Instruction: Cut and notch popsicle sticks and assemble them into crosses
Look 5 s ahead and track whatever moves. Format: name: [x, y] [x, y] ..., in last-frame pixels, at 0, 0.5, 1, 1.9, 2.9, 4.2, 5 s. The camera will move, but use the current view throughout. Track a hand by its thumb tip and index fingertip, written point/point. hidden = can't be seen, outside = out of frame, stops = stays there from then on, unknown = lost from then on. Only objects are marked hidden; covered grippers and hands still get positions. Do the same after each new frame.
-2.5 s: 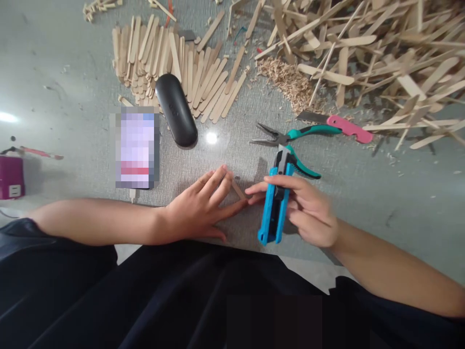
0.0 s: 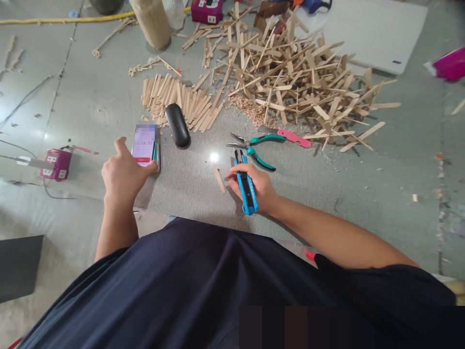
blue utility knife: [246, 184] [247, 182] [248, 181] [247, 182] [248, 186] [224, 187] [240, 182]
smartphone with lit screen: [145, 144] [150, 144] [149, 143] [145, 166] [152, 144] stops
left hand: [153, 163]/[121, 140] [157, 163]/[132, 145] [158, 162]/[134, 145] [152, 182]/[121, 158] [160, 162]/[134, 139] [200, 226]/[217, 187] [202, 225]/[222, 185]
right hand: [227, 182]/[228, 174] [228, 181]/[229, 171] [228, 181]/[229, 171] [228, 181]/[230, 171] [230, 183]/[229, 173] [206, 188]/[206, 175] [223, 181]/[220, 160]

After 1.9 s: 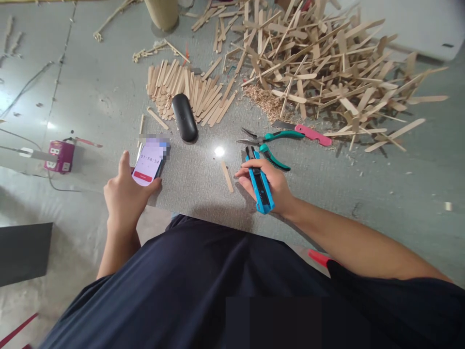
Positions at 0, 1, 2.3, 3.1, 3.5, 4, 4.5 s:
blue utility knife: [259, 181] [260, 186] [234, 186] [253, 183] [251, 184] [247, 185] [255, 187]
smartphone with lit screen: [150, 161] [157, 138] stops
left hand: [156, 178]/[125, 152] [165, 156]/[138, 132] [205, 224]/[224, 185] [207, 223]/[229, 183] [207, 223]/[229, 181] [209, 224]/[229, 182] [206, 217]/[231, 177]
right hand: [238, 179]/[240, 169] [239, 182]/[240, 172] [213, 187]/[214, 173] [233, 180]/[231, 158] [230, 182]/[223, 160] [226, 183]/[222, 161] [229, 177]/[224, 168]

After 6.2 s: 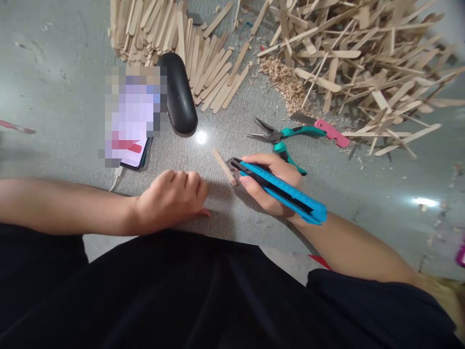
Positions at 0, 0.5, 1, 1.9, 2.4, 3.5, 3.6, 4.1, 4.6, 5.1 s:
blue utility knife: [280, 191] [278, 192] [280, 192] [278, 193] [273, 195] [274, 196] [273, 196] [271, 196] [266, 197] [273, 196]
left hand: [217, 204]/[188, 186] [216, 203]/[205, 184] [216, 204]/[216, 203] [208, 213]/[235, 174] [208, 213]/[235, 173] [208, 211]/[235, 175] [209, 211]/[237, 175] [211, 213]/[237, 170] stops
right hand: [238, 178]/[239, 163] [237, 179]/[238, 164] [239, 179]/[237, 163] [238, 181]/[234, 167] [236, 183]/[229, 168] [236, 182]/[228, 168] [236, 183]/[229, 170] [235, 181]/[230, 170] [234, 181]/[231, 169] [237, 182]/[242, 163]

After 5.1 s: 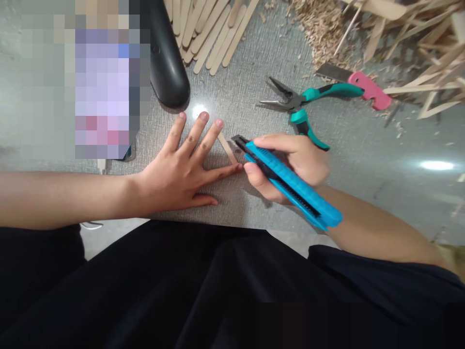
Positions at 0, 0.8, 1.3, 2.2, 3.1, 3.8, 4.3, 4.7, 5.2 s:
blue utility knife: [288, 182] [275, 184] [275, 183] [261, 191] [270, 187] [265, 190] [266, 190] [273, 189] [277, 188]
right hand: [242, 166]/[248, 143] [235, 168]/[233, 157] [235, 166]/[234, 154] [229, 195]/[228, 156] [239, 175]/[234, 152] [234, 180]/[230, 162] [236, 179]/[230, 159] [240, 175]/[232, 154] [245, 173]/[236, 153]

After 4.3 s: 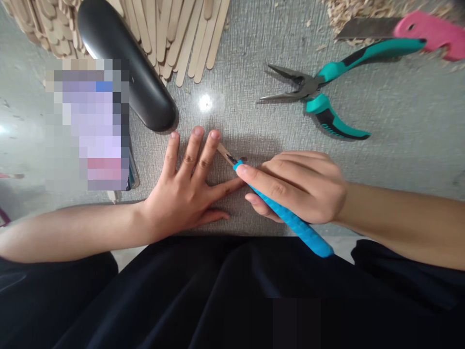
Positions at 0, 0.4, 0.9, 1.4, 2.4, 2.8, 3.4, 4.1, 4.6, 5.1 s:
blue utility knife: [280, 207] [289, 206] [293, 206] [289, 210] [291, 216] [300, 223] [277, 218] [274, 215] [276, 215] [279, 214]
left hand: [229, 211]/[250, 161] [227, 211]/[248, 161] [224, 206]/[251, 163] [224, 204]/[248, 159] [225, 204]/[250, 157] [226, 204]/[249, 156] [225, 212]/[238, 164] [226, 214]/[235, 170] [225, 217]/[237, 169] [225, 215]/[240, 169]
right hand: [244, 193]/[232, 176] [248, 188]/[233, 170] [253, 187]/[237, 169] [249, 190]/[238, 170] [256, 194]/[240, 174] [259, 197]/[246, 177] [248, 197]/[235, 187] [247, 188]/[231, 184] [248, 191]/[231, 188] [249, 192]/[232, 180]

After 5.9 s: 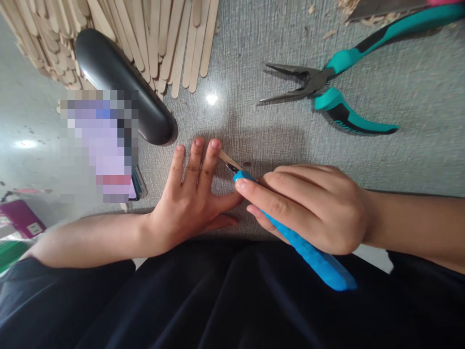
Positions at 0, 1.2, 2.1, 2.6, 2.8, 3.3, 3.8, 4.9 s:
blue utility knife: [292, 231] [301, 236] [305, 230] [308, 239] [310, 240] [316, 237] [310, 239] [327, 236]
short wooden popsicle stick: [232, 162] [231, 163] [227, 158] [228, 183] [229, 187] [230, 187] stops
left hand: [230, 211]/[248, 175] [235, 211]/[254, 176] [235, 219]/[247, 180] [228, 197]/[235, 165] [229, 196]/[241, 164] [230, 194]/[247, 161] [234, 193]/[253, 157] [235, 200]/[253, 159]
right hand: [250, 200]/[233, 193] [258, 203]/[239, 194] [260, 203]/[243, 191] [260, 214]/[244, 203] [262, 221]/[243, 206] [244, 206]/[244, 203] [250, 199]/[239, 206] [257, 201]/[245, 209]

